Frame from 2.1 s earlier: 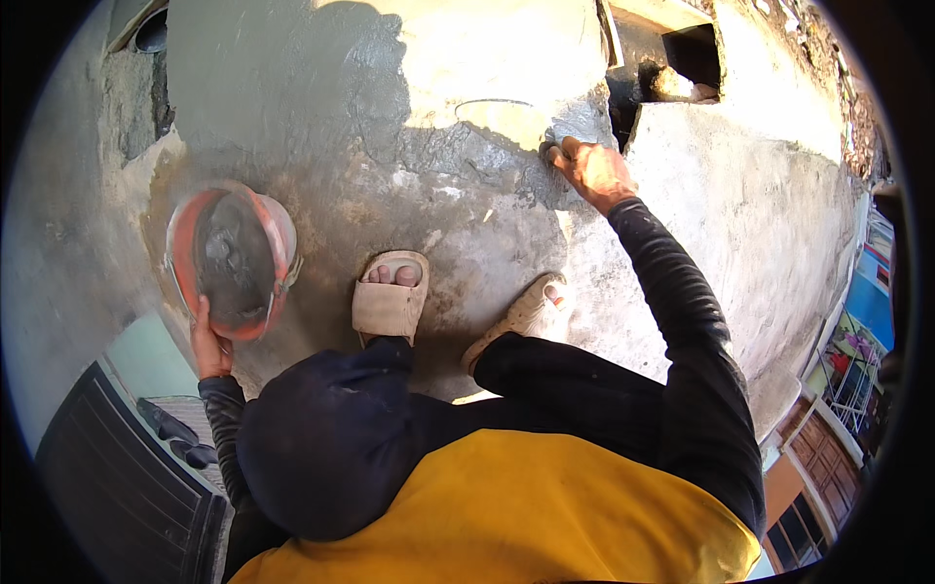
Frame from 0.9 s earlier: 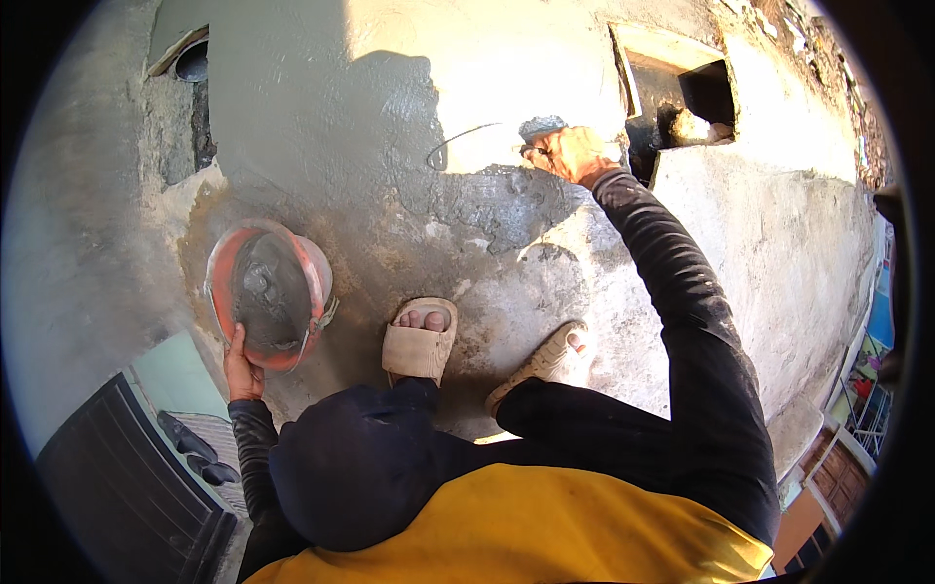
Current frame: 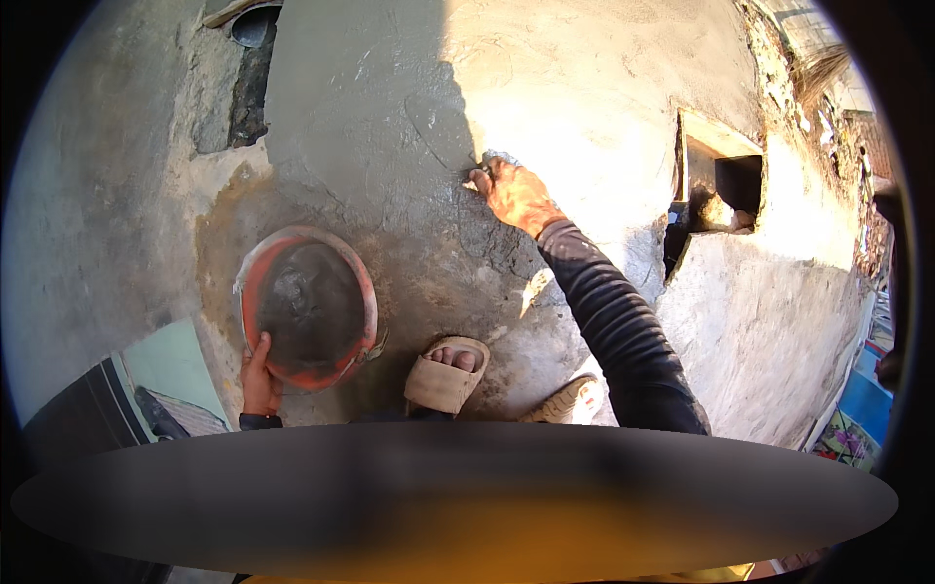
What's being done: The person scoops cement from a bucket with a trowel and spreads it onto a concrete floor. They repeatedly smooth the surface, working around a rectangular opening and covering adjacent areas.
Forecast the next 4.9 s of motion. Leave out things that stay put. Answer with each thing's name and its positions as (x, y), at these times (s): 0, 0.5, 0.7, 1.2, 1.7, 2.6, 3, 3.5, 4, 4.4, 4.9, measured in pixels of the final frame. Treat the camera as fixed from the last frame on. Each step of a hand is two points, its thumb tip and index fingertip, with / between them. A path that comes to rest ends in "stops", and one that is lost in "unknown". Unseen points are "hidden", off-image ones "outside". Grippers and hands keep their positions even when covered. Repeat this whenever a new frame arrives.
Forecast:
red cement bucket: (308, 308) (321, 313) (334, 303) (354, 279) (364, 278) (321, 293) (307, 314) (304, 294) stops
metal trowel with wooden handle: (447, 140) (419, 111) (407, 106) (363, 280) (379, 296) (448, 148) (547, 21) (555, 43) (521, 42) (506, 25) (469, 57)
left hand: (263, 335)/(268, 320) (273, 342)/(274, 324) (272, 333)/(269, 312) (286, 298)/(284, 262) (313, 303)/(304, 265) (237, 327)/(264, 305) (239, 341)/(252, 334) (380, 431)/(335, 257) (515, 403)/(503, 272) (507, 391)/(501, 268) (503, 402)/(504, 278)
right hand: (477, 172)/(495, 172) (447, 141)/(465, 156) (467, 168)/(481, 148) (432, 261)/(441, 248) (436, 317)/(440, 282) (515, 195)/(509, 187) (583, 75)/(595, 68) (567, 77)/(564, 90) (536, 65)/(531, 85) (544, 60)/(539, 70) (511, 82)/(513, 95)

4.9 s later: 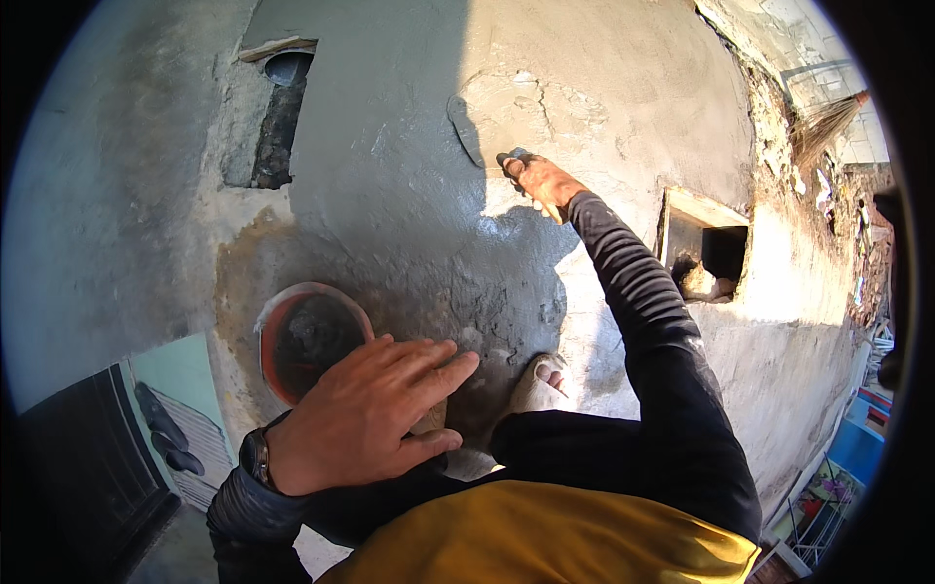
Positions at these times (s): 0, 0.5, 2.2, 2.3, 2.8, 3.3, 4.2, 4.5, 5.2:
red cement bucket: (313, 337) (313, 337) (313, 337) (313, 337) (313, 337) (313, 337) (355, 339) (364, 339) (332, 325)
metal trowel with wooden handle: (476, 133) (474, 128) (490, 60) (506, 62) (566, 134) (615, 177) (357, 332) (388, 364) (478, 277)
right hand: (510, 162)/(512, 171) (508, 143)/(522, 143) (504, 93)/(509, 98) (512, 94)/(518, 101) (578, 174)/(588, 176) (615, 216)/(619, 226) (427, 319)/(429, 303) (444, 372)/(448, 354) (524, 324)/(519, 325)

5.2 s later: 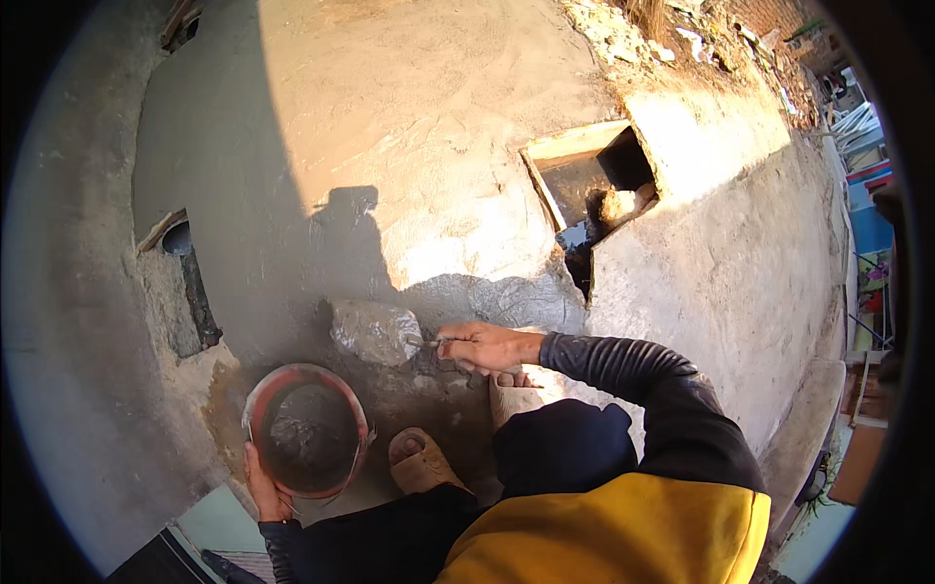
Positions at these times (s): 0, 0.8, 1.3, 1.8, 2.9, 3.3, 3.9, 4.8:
metal trowel with wooden handle: (384, 334) (475, 170) (516, 207) (517, 190) (485, 161) (406, 192) (479, 176) (529, 247)
right hand: (443, 351)/(447, 353) (474, 205)/(478, 208) (526, 233)/(523, 251) (531, 216)/(523, 237) (492, 189)/(505, 189) (440, 201)/(453, 203) (490, 214)/(497, 218) (539, 287)/(544, 306)

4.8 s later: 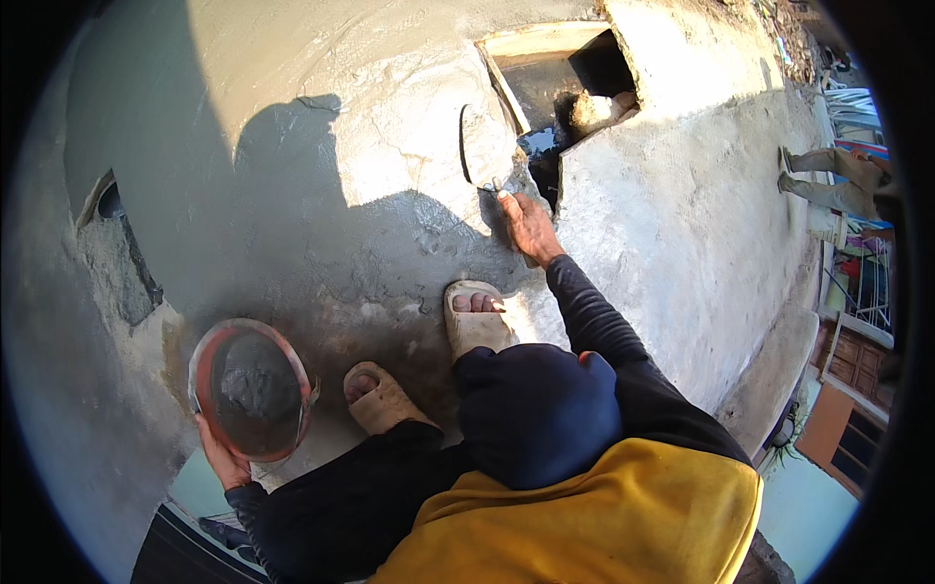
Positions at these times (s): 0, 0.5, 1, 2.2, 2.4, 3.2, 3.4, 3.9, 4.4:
red cement bucket: (251, 390) (251, 391) (251, 388) (264, 376) (262, 379) (253, 382) stops
metal trowel with wooden handle: (486, 152) (506, 231) (443, 182) (279, 373) (290, 382) (477, 218) (523, 216) stops
left hand: (197, 417)/(211, 401) (199, 420)/(214, 402) (196, 417)/(211, 399) (217, 387)/(214, 368) (222, 386)/(218, 366) (202, 412)/(213, 396) stops
right hand: (498, 197)/(505, 218) (529, 263)/(537, 280) (484, 209)/(491, 223) (329, 341)/(328, 314) (329, 367)/(335, 341) (508, 290)/(520, 280) (540, 281)/(554, 276) (531, 264)/(530, 283) (534, 259)/(527, 283)

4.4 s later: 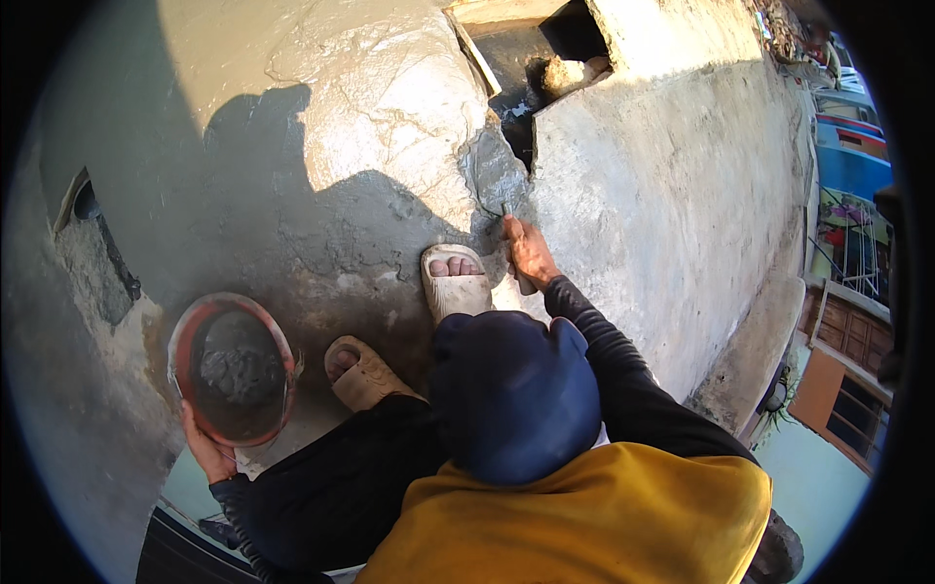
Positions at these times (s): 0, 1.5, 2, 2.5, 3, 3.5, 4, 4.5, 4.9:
metal trowel with wooden handle: (498, 182) (458, 150) (520, 217) (498, 199) (455, 190) (415, 194) (415, 181) (371, 47) outside
right hand: (512, 220)/(506, 246) (468, 177)/(446, 201) (525, 245)/(513, 271) (515, 236)/(518, 265) (488, 226)/(502, 239) (459, 186)/(482, 176) (454, 162)/(478, 148) (408, 22)/(439, 16) outside/(427, 17)

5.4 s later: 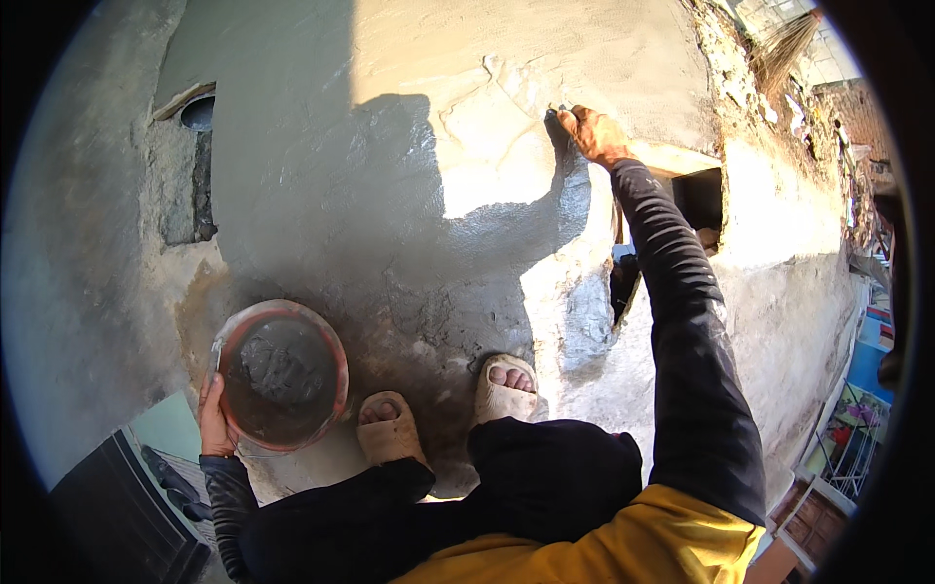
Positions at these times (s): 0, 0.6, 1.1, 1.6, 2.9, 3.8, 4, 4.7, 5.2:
metal trowel with wooden handle: (523, 88) (371, 141) (413, 71) (360, 76) (377, 5) (416, 115) (522, 65) (546, 112) (597, 126)
left hand: (214, 376)/(222, 358) (220, 384)/(227, 366) (222, 385)/(230, 367) (228, 385)/(233, 368) (240, 397)/(240, 379) (239, 401)/(234, 378) (236, 398)/(230, 374) (238, 400)/(234, 376) (242, 404)/(233, 368)
right hand: (558, 118)/(570, 118) (400, 160)/(419, 156) (422, 93)/(430, 114) (384, 101)/(393, 93) (378, 22)/(390, 42) (453, 122)/(472, 119) (531, 98)/(542, 112) (554, 151)/(558, 165) (611, 175)/(622, 178)

